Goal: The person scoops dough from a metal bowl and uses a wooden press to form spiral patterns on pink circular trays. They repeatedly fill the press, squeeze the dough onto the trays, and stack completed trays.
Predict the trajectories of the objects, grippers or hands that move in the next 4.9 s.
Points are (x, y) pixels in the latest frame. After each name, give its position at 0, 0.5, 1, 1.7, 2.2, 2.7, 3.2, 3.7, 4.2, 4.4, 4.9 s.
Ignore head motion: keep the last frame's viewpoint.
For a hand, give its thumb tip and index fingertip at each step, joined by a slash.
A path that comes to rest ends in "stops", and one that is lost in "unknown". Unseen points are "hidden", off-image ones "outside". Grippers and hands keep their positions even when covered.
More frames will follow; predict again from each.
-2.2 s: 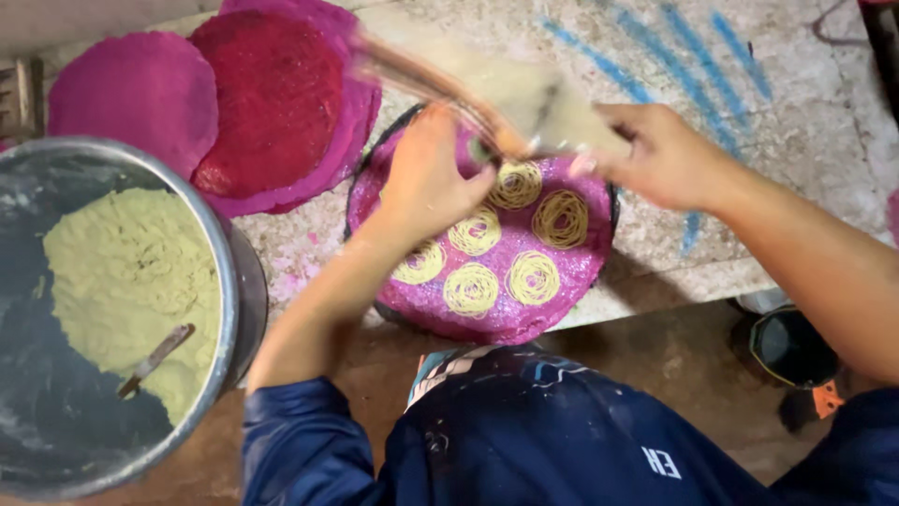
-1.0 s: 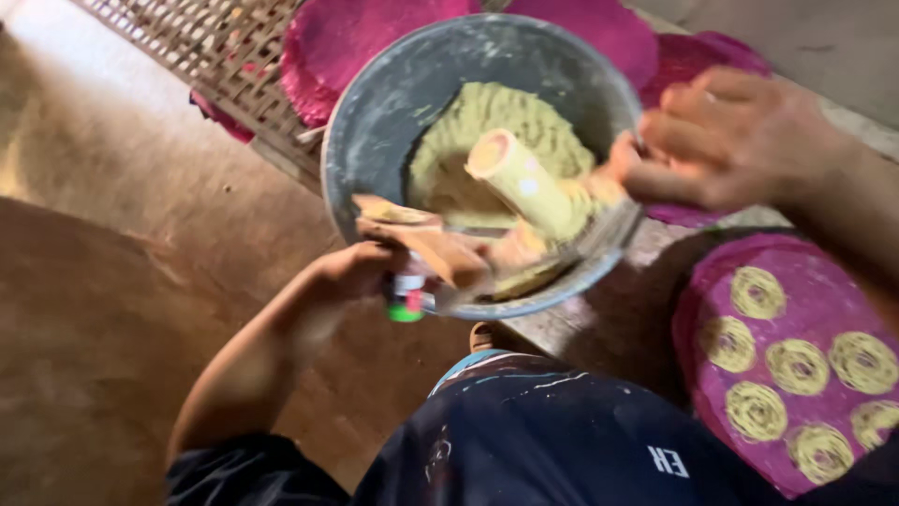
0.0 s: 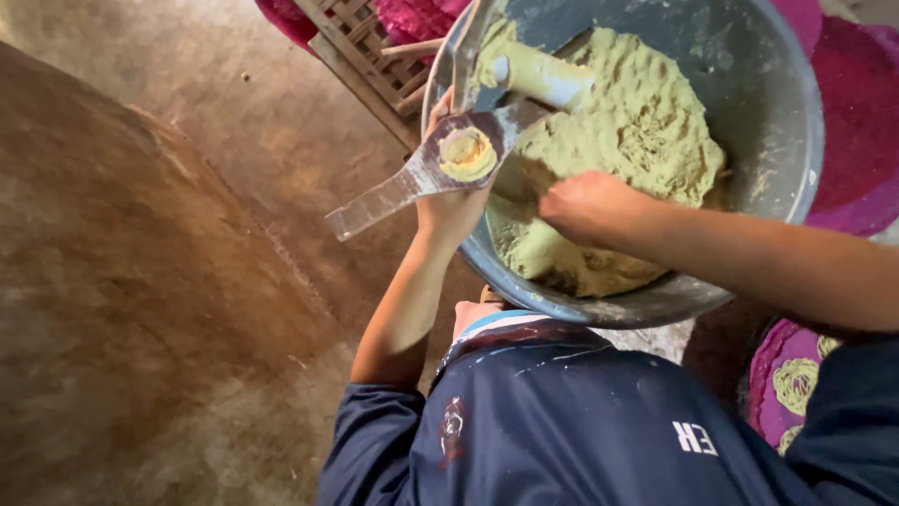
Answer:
wooden dough press: (471, 129) (477, 119) (529, 142) (513, 109) (521, 78) (616, 130) (837, 432) outside outside outside outside
thin dough spatula: (566, 236) (628, 277) (625, 148) (587, 129) (578, 150) (561, 199) (547, 242) stops
pink mesh mat with dough spirals: (798, 382) (798, 382) (798, 382) (798, 382) (798, 382) (798, 382) (798, 382) (798, 382) (767, 343) (809, 360) (877, 400)
round black perforated tray: (787, 382) (787, 382) (787, 382) (787, 382) (787, 382) (787, 382) (787, 382) (787, 382) (765, 336) (793, 348) (844, 382)
left hand: (502, 152)/(461, 94) (505, 146)/(475, 79) (560, 175)/(547, 108) (531, 141)/(505, 79) (530, 126)/(521, 70) (573, 195)/(580, 168) (780, 419)/(794, 381) (877, 482)/outside (791, 231)/(794, 222) (742, 279)/(738, 260) (788, 333)/(791, 268)
right hand: (569, 219)/(571, 217) (673, 292)/(631, 264) (738, 186)/(683, 154) (665, 192)/(642, 156) (608, 186)/(601, 146) (717, 196)/(675, 131) outside outside outside outside outside

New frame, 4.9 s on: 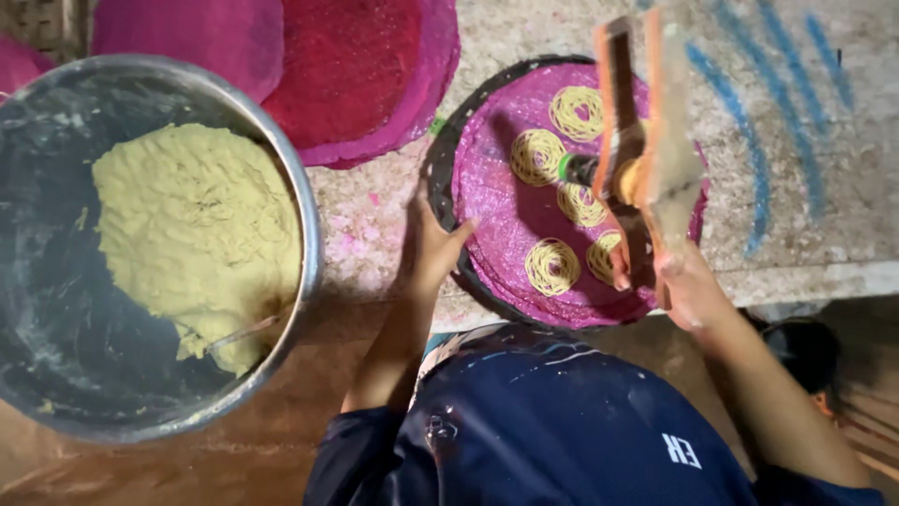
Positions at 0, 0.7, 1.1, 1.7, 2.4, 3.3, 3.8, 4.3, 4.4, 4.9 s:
wooden dough press: (639, 169) (535, 193) (537, 175) (545, 183) (556, 135) (525, 66) (340, 96) (351, 100) stops
pink mesh mat with dough spirals: (576, 194) (578, 195) (578, 195) (578, 195) (578, 195) (578, 195) (578, 195) (570, 215) (572, 214) (596, 209)
left hand: (471, 215)/(420, 174) (389, 110)/(422, 131) (385, 93)/(419, 114) (391, 88)/(425, 109) (495, 173)/(508, 146) (422, 238)/(425, 204) (436, 259)/(448, 247) (464, 194)/(457, 163) (464, 188)/(461, 155) (465, 170)/(467, 151)
right hand: (668, 258)/(617, 245) (574, 213)/(594, 260) (571, 197)/(588, 236) (584, 197)/(608, 245) (607, 166)/(616, 198) (542, 138)/(544, 147) (375, 136)/(375, 92) (675, 192)/(686, 184) (672, 194)/(681, 184) (685, 153)/(687, 149)

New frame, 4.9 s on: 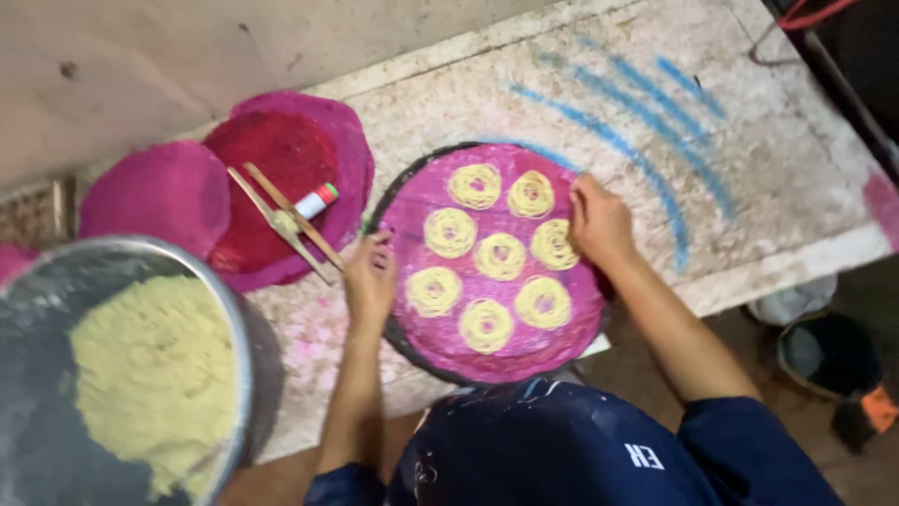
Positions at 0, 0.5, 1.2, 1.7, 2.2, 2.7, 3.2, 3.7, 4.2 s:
wooden dough press: (289, 221) (289, 221) (289, 221) (289, 221) (322, 177) (348, 259) (451, 411) (249, 396) (141, 420)
pink mesh mat with dough spirals: (497, 256) (688, 104) (793, 35) (738, 29) hidden hidden hidden hidden hidden
stack of dark pink mesh mats: hidden (536, 260) (536, 260) (535, 229) (497, 231) stops
left hand: (390, 248)/(389, 232) (538, 121)/(544, 109) (628, 57)/(631, 38) (389, 318)/(377, 310) (388, 339)/(371, 327) (360, 356)/(303, 316) (414, 465)/(409, 415) outside/(187, 486) (148, 465)/(115, 462)
right hand: (572, 191)/(573, 188) (745, 44)/(743, 44) (802, 63)/(827, 30) (541, 139)/(533, 119) (338, 215)/(338, 160) (432, 279)/(404, 266) (459, 393)/(440, 393) (217, 294)/(197, 323) (257, 413)/(254, 398)

